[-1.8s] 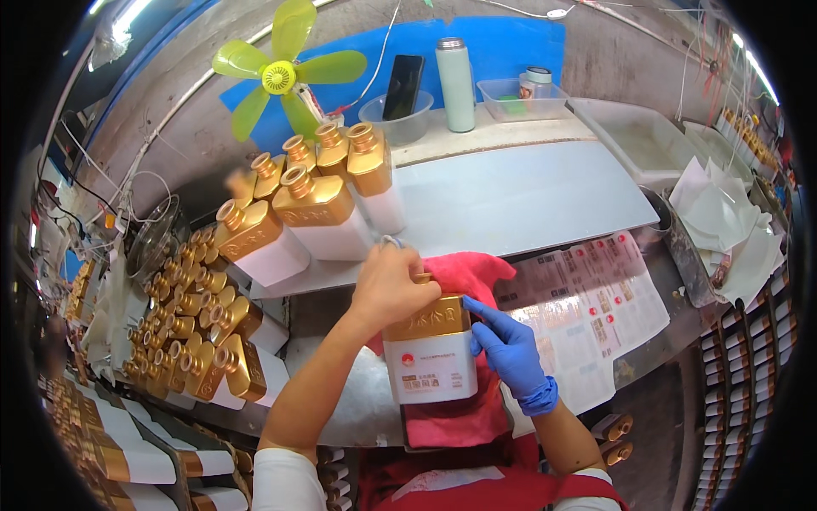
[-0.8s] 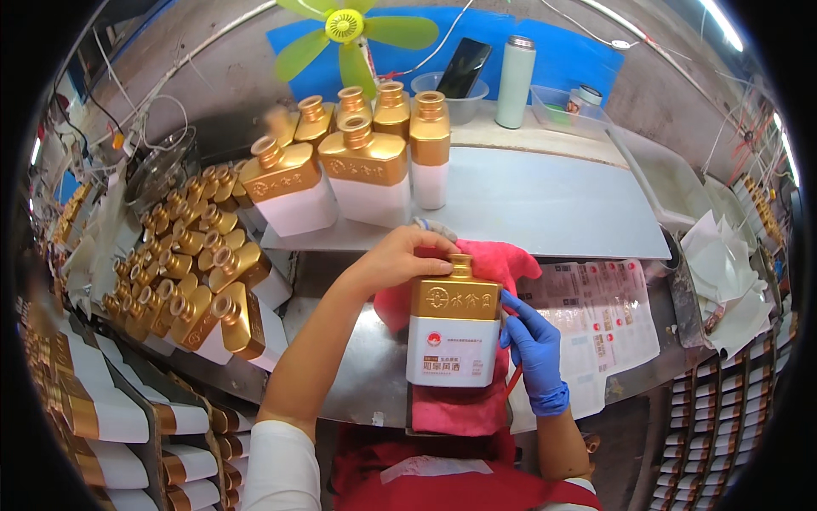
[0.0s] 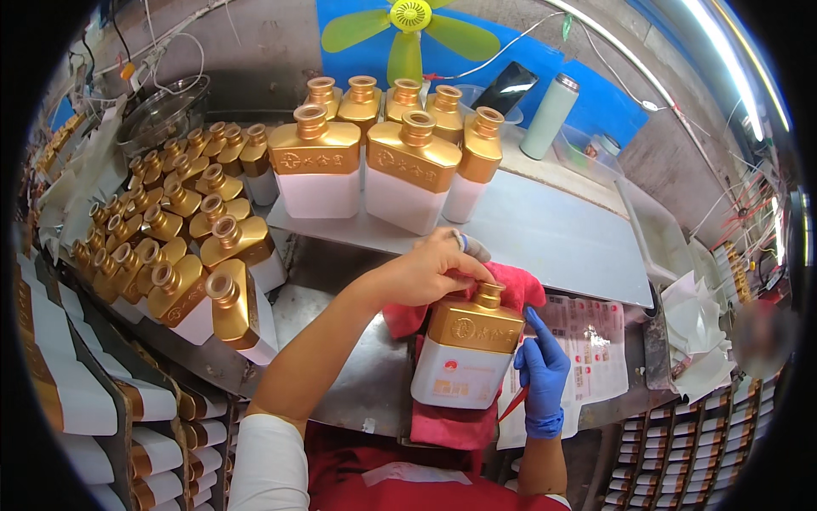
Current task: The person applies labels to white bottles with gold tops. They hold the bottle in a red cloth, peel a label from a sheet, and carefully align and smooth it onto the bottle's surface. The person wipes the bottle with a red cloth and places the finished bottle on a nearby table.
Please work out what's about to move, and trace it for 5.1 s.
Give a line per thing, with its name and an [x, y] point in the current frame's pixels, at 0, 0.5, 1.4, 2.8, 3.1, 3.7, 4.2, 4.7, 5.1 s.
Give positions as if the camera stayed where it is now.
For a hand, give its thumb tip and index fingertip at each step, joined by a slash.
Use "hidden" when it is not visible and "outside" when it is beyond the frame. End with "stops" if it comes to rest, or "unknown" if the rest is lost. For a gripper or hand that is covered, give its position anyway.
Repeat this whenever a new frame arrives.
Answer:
red squeegee card: [513, 404] [513, 392] hidden [516, 388] [516, 387] hidden hidden [516, 391] [531, 348]
left hand: [465, 286]/[489, 284] [486, 298]/[478, 284] [476, 293]/[471, 278] [468, 288]/[473, 280] [468, 287]/[476, 278] [432, 332]/[423, 289] [440, 344]/[422, 297] [459, 355]/[429, 295] [449, 340]/[428, 288]
right hand: [526, 342]/[528, 314] [518, 334]/[519, 307] [516, 327]/[509, 302] [525, 327]/[514, 310] [524, 324]/[514, 307] [512, 331]/[512, 306] [508, 337]/[514, 308] [522, 334]/[524, 307] [530, 283]/[524, 260]

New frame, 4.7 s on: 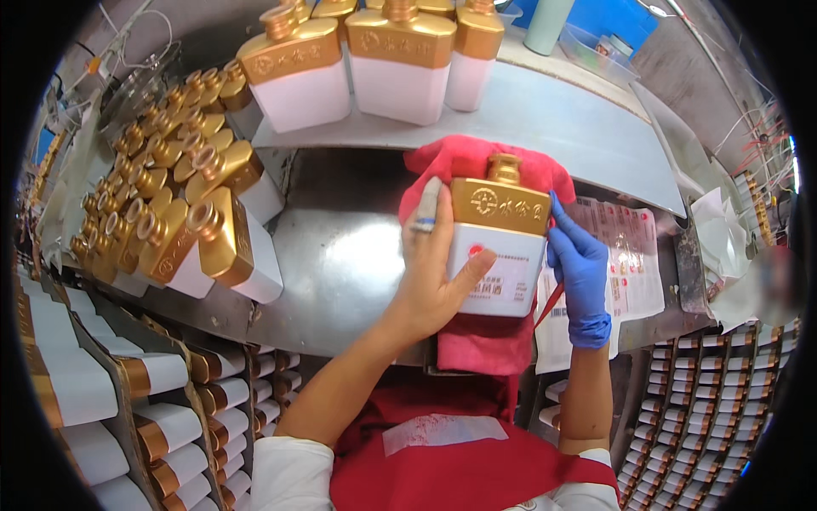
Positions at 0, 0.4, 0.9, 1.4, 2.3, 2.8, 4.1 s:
red squeegee card: [551, 301] [565, 246] [558, 221] [543, 222] [548, 231] [587, 256] [558, 299]
left hand: [483, 258]/[440, 191] [468, 237]/[435, 177] [572, 253]/[524, 174] [491, 168]/[459, 154] [510, 243]/[495, 197] [517, 237]/[505, 187] [459, 168]/[451, 178]
right hand: [552, 232]/[551, 202] [555, 167]/[545, 142] [521, 169]/[500, 161] [509, 168]/[485, 160] [510, 182]/[484, 166] [558, 194]/[539, 163] [532, 239]/[522, 211]

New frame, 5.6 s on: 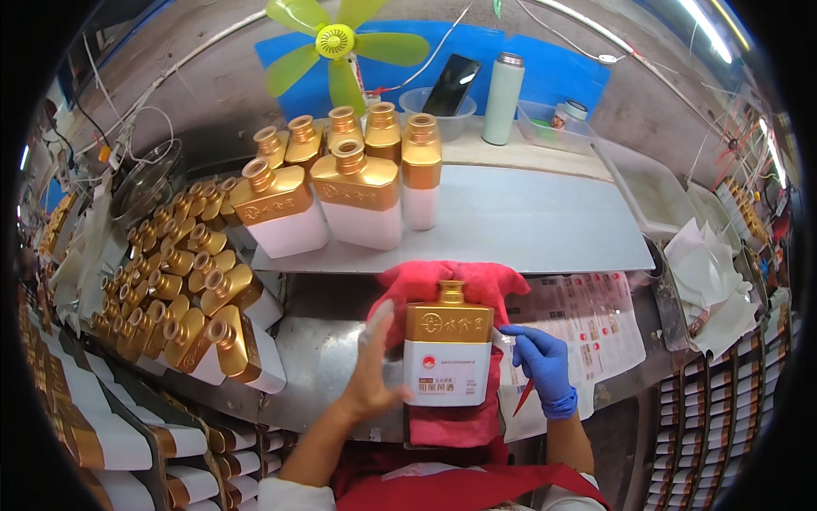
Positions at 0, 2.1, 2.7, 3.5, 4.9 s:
red squeegee card: [525, 395] [544, 338] [529, 322] [538, 341] [485, 312]
left hand: [420, 395]/[386, 313] [421, 394]/[412, 358] [430, 394]/[411, 354] stops
right hand: [515, 343]/[505, 325] [482, 311]/[478, 310] [467, 292]/[467, 288] [564, 301]/[529, 305] [486, 310]/[492, 282]

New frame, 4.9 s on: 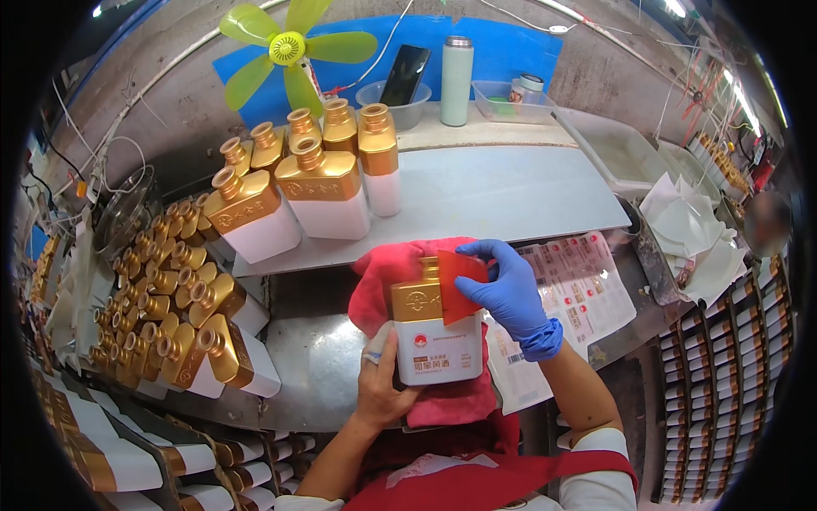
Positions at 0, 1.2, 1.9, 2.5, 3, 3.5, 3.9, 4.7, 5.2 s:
white bottle with gold top: [437, 328] [436, 327] [440, 329] [454, 332] [430, 336] [418, 340] [429, 336] [437, 344] [438, 349]
red squeegee card: [461, 285] [459, 284] [509, 313] [505, 311] [479, 315] [475, 337] [491, 331] [500, 353] [503, 358]
left hand: [424, 377]/[393, 330] [424, 376]/[393, 330] [427, 381]/[402, 334] [438, 385]/[418, 341] [415, 392]/[385, 339] [391, 388]/[377, 341] [417, 395]/[380, 346] [433, 305]/[430, 274] [421, 312]/[434, 285]
right hand: [461, 283]/[464, 255] [460, 281]/[463, 252] [485, 275]/[470, 274] [488, 271]/[473, 278] [468, 283]/[454, 281] [454, 292]/[443, 287] [462, 298]/[453, 285] [472, 330]/[466, 303] [475, 336]/[471, 307]

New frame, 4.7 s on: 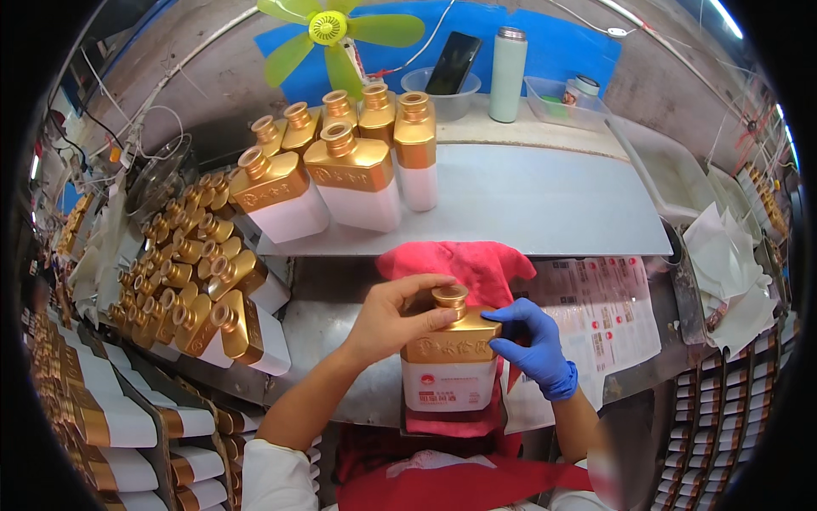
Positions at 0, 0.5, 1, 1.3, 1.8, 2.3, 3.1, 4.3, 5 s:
white bottle with gold top: [449, 355] [449, 358] [452, 359] [452, 363] [450, 381] [459, 373] [451, 373] [442, 354] [440, 374]
red squeegee card: [513, 374] [514, 380] [522, 384] [525, 391] [533, 388] [532, 384] [522, 391] [534, 395] [552, 415]
left hand: [451, 316]/[454, 281] [438, 320]/[456, 294] [437, 329]/[460, 310] [437, 332]/[463, 311] [423, 348]/[462, 316] [468, 416]/[492, 369] [467, 449]/[425, 358] [497, 429]/[487, 369] [488, 386]/[491, 365]
right hand: [488, 346]/[487, 316] [491, 351]/[492, 321] [499, 358]/[498, 329] [501, 363]/[499, 338] [479, 346]/[466, 334] [473, 339]/[457, 326] [465, 347]/[449, 326] [482, 342]/[454, 324] [499, 370]/[479, 365]

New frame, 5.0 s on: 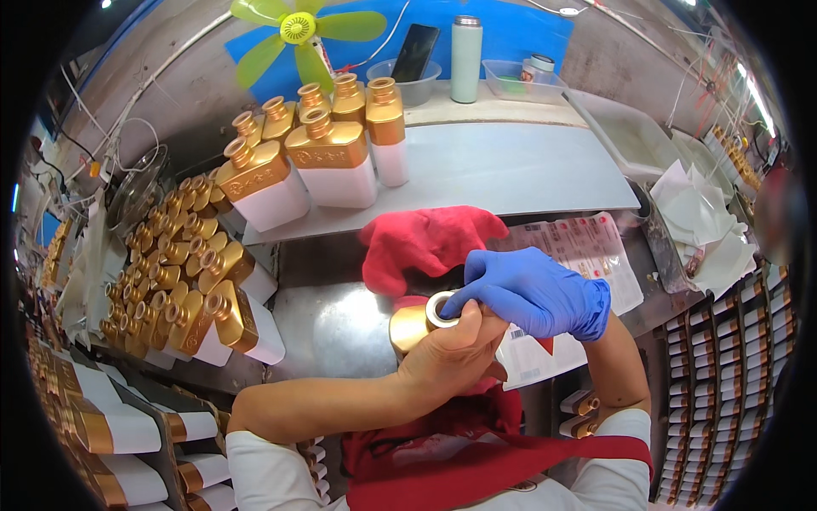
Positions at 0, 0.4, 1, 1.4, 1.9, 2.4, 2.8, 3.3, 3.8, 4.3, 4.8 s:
white bottle with gold top: [431, 328] [437, 331] [419, 353] [608, 394] [579, 412] [576, 406] [581, 405] [581, 405] [581, 405] hidden hidden
white bottle with gold top: [244, 322] [244, 322] [244, 322] [244, 322] [244, 322] [244, 322] [244, 322] [244, 322] [244, 322] [250, 320] [444, 309]
red squeegee card: [545, 344] [542, 354] [566, 395] [571, 404] [574, 411] [562, 404] [617, 408] [615, 390] [557, 371] [536, 383] [511, 372]
left hand: [479, 334]/[478, 313] [469, 395]/[471, 353] [387, 381]/[396, 291] [340, 307]/[354, 278] [356, 273]/[351, 267] [555, 382]/[553, 378] [623, 487]/[589, 498] unknown
right hand: [486, 304]/[466, 307] [478, 316]/[453, 316] [462, 371]/[483, 354] [641, 411]/[651, 400] [588, 386]/[584, 393] [578, 381]/[573, 383] [620, 375]/[613, 381] [614, 347]/[607, 349] [527, 327]/[511, 333] [494, 345]/[482, 339] [472, 343]/[472, 305]

